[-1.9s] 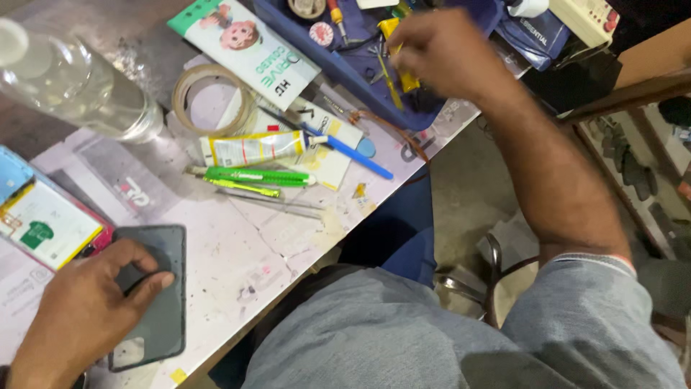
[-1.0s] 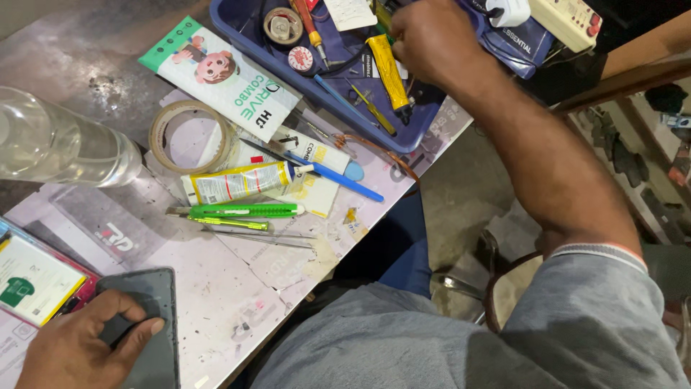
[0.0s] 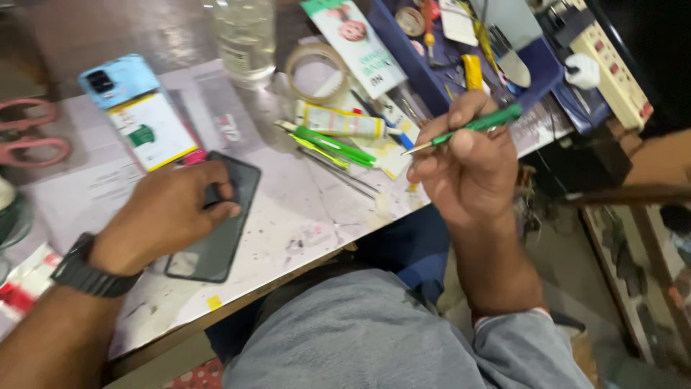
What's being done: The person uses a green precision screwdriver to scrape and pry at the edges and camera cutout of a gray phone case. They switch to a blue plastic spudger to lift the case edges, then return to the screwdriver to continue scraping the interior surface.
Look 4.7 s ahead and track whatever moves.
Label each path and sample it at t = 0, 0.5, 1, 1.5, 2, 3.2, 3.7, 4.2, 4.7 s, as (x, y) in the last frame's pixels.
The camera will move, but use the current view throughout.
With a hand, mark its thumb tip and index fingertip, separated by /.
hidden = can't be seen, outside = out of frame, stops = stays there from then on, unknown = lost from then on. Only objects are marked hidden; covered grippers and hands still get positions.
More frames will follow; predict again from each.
green precision screwdriver: (464, 130) (399, 119) (343, 181) (327, 158) (325, 168) (306, 196) (303, 204) (296, 234) (295, 213)
gray phone case: (218, 225) (231, 221) (243, 219) (248, 229) (248, 234) (255, 238) (255, 237) (262, 228) (263, 226)
left hand: (239, 210)/(222, 197) (247, 203)/(236, 185) (250, 200)/(237, 189) (256, 203)/(249, 195) (255, 207)/(248, 201) (255, 203)/(248, 191) (256, 197)/(252, 185) (264, 193)/(260, 185) (268, 195)/(263, 185)
right hand: (466, 135)/(460, 128) (417, 110)/(404, 114) (316, 185)/(319, 176) (308, 172)/(312, 163) (308, 181)/(310, 171) (285, 209)/(289, 203) (289, 220)/(287, 215) (277, 242)/(278, 237) (273, 234)/(277, 225)

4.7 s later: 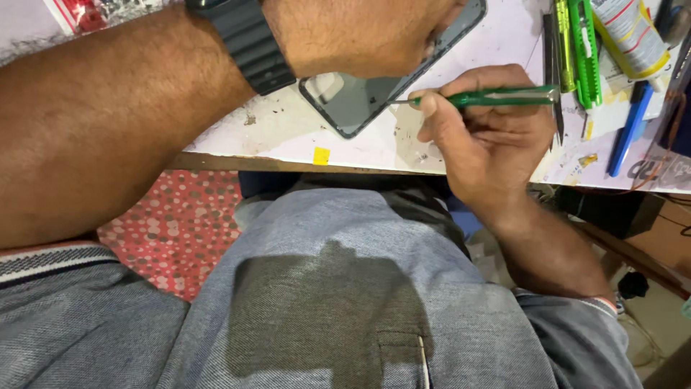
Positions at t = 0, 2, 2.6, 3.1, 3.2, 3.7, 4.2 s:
green precision screwdriver: (477, 98) (426, 160) (469, 121) (480, 112) (513, 76) (500, 87) (550, 45)
gray phone case: (384, 80) (389, 82) (390, 78) (389, 75) (386, 78) (393, 68) (392, 67)
left hand: (427, 44)/(427, 26) (426, 37)/(431, 12) (433, 26)/(440, 1) (432, 31)/(435, 5) (432, 31)/(433, 7) (425, 31)/(429, 14) (422, 40)/(425, 22)
right hand: (422, 102)/(436, 95) (404, 136)/(410, 126) (420, 117)/(435, 108) (440, 97)/(452, 88) (456, 89)/(469, 83) (473, 69)/(498, 57) (486, 60)/(505, 54)

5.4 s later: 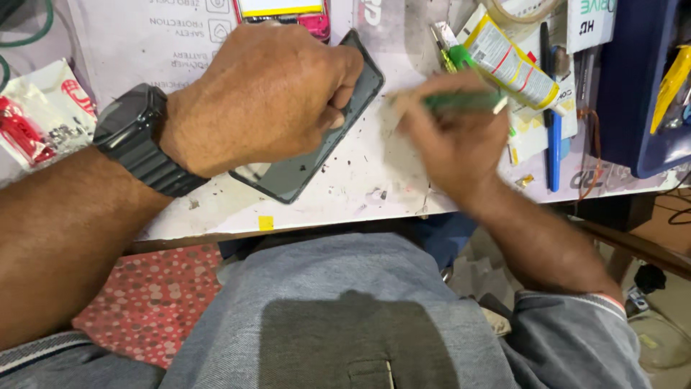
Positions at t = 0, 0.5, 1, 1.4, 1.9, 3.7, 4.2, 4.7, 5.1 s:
green precision screwdriver: (451, 100) (452, 107) (455, 92) (457, 94) (471, 88) (399, 137) (328, 304) (337, 328) (482, 155)
gray phone case: (315, 145) (318, 146) (316, 147) (314, 146) (315, 147) hidden hidden (313, 121) (326, 135)
right hand: (403, 106)/(419, 96) (407, 104)/(424, 94) (412, 101)/(427, 94) (411, 99)/(426, 93) (427, 89)/(447, 79) (388, 167)/(382, 99) (297, 290)/(262, 237) (340, 310)/(318, 295) (442, 167)/(451, 152)

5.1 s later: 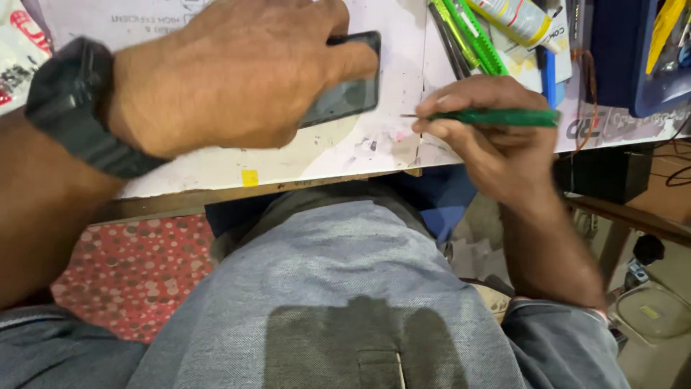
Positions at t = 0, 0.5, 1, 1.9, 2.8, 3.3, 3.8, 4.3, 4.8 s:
green precision screwdriver: (484, 117) (453, 117) (444, 112) (444, 108) (433, 135) (444, 101) (427, 136) (420, 150) (424, 155)
gray phone case: (318, 99) (327, 113) (323, 107) (323, 117) stops
left hand: (308, 95)/(354, 70) (331, 132)/(342, 71) (332, 138)/(338, 86) (324, 139)/(349, 80) (321, 144)/(349, 86) (321, 149)/(350, 92) (318, 149)/(349, 90) (329, 126)/(352, 82) (325, 131)/(350, 84)
right hand: (442, 132)/(451, 116) (406, 123)/(413, 110) (402, 119)/(414, 104) (396, 118)/(407, 99) (400, 133)/(400, 117) (398, 135)/(399, 116) (389, 142)/(392, 124) (377, 147)/(386, 134) (391, 154)/(393, 147)

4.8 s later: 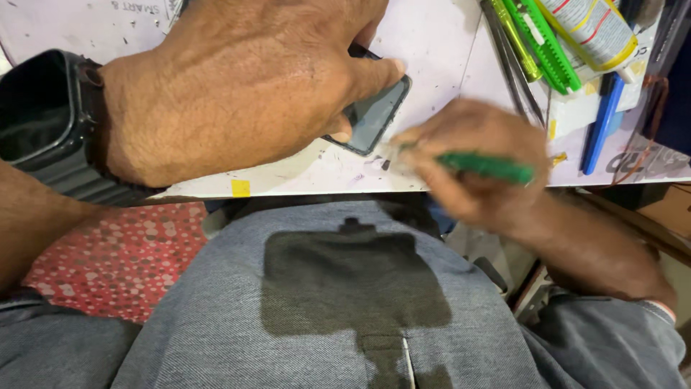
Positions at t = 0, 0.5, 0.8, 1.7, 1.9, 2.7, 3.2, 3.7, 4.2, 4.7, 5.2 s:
green precision screwdriver: (462, 161) (463, 159) (460, 156) (496, 109) (494, 109) (487, 125) (491, 119) (482, 134) (463, 155) (469, 144) (413, 248)
left hand: (350, 121)/(388, 66) (362, 113)/(392, 62) (347, 134)/(391, 72) (350, 138)/(399, 68) (351, 140)/(402, 70) (347, 136)/(403, 73) (346, 138)/(400, 75) (348, 139)/(399, 75) (355, 134)/(404, 73) (353, 133)/(404, 72) (347, 136)/(391, 71)
right hand: (422, 154)/(426, 147) (411, 151)/(428, 142) (411, 141)/(435, 128) (429, 122)/(452, 109) (434, 125)/(450, 109) (445, 116)/(461, 101) (437, 128)/(454, 113) (427, 140)/(447, 120) (417, 151)/(438, 131) (423, 164)/(438, 148) (402, 211)/(403, 187)

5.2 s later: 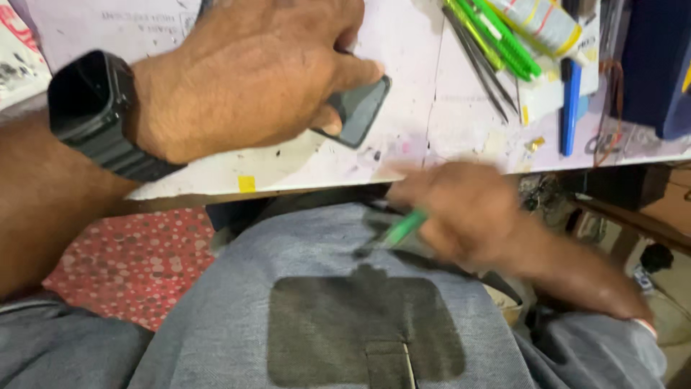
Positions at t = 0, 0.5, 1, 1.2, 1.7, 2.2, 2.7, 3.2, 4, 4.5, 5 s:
green precision screwdriver: (402, 229) (365, 301) (487, 128) (448, 121) (457, 122) (456, 111) (460, 113) (465, 103) (443, 162) stops
left hand: (334, 131)/(368, 72) (330, 125)/(372, 72) (325, 129)/(336, 98) (329, 135)/(341, 92) (322, 140)/(335, 100) (325, 141)/(340, 100) (326, 140)/(347, 99) (331, 141)/(345, 103) (337, 130)/(347, 75) stops
right hand: (389, 197)/(387, 173) (383, 196)/(388, 174) (436, 147)/(431, 119) (420, 139)/(422, 125) (417, 126)/(425, 114) (412, 124)/(419, 106) (406, 120)/(414, 106) (416, 112)/(426, 96) (405, 132)/(423, 128) (408, 126)/(425, 124) (408, 133)/(425, 130)

